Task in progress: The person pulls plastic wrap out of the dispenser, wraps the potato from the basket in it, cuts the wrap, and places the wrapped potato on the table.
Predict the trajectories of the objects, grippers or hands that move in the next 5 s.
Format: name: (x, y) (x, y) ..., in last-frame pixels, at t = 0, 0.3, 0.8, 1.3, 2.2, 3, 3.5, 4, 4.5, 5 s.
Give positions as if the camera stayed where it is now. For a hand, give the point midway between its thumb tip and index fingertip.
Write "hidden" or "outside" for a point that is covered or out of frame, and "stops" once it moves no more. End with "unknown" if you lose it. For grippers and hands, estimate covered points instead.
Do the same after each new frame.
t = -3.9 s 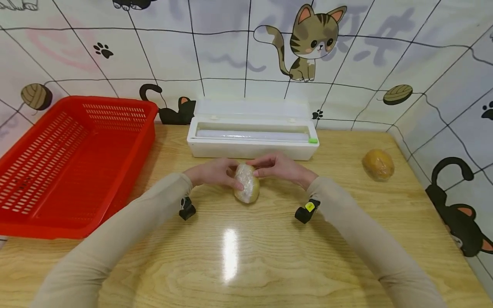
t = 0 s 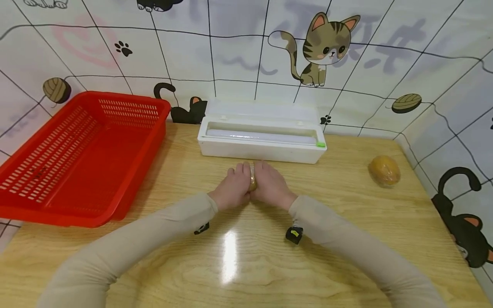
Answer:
right hand: (254, 185) (256, 185) (250, 184) (257, 179) (262, 181) (253, 181) (257, 174) (257, 183) (256, 181) (262, 178)

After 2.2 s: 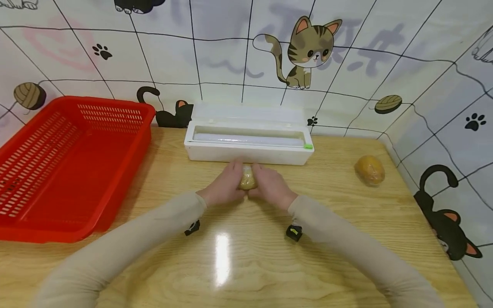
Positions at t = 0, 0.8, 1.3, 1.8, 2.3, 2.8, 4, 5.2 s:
left hand: (248, 178) (243, 181) (246, 176) (247, 187) (246, 183) (247, 181) (240, 178) (236, 176)

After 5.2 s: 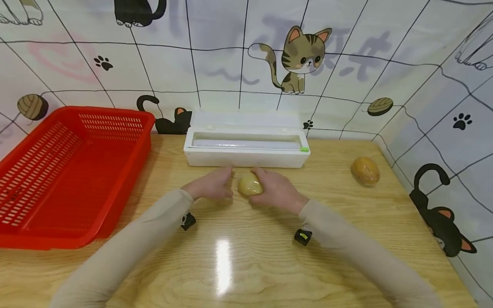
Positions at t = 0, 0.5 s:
plastic-wrapped potato: (250, 184) (303, 180)
left hand: (235, 180) (221, 174)
right hand: (253, 186) (307, 183)

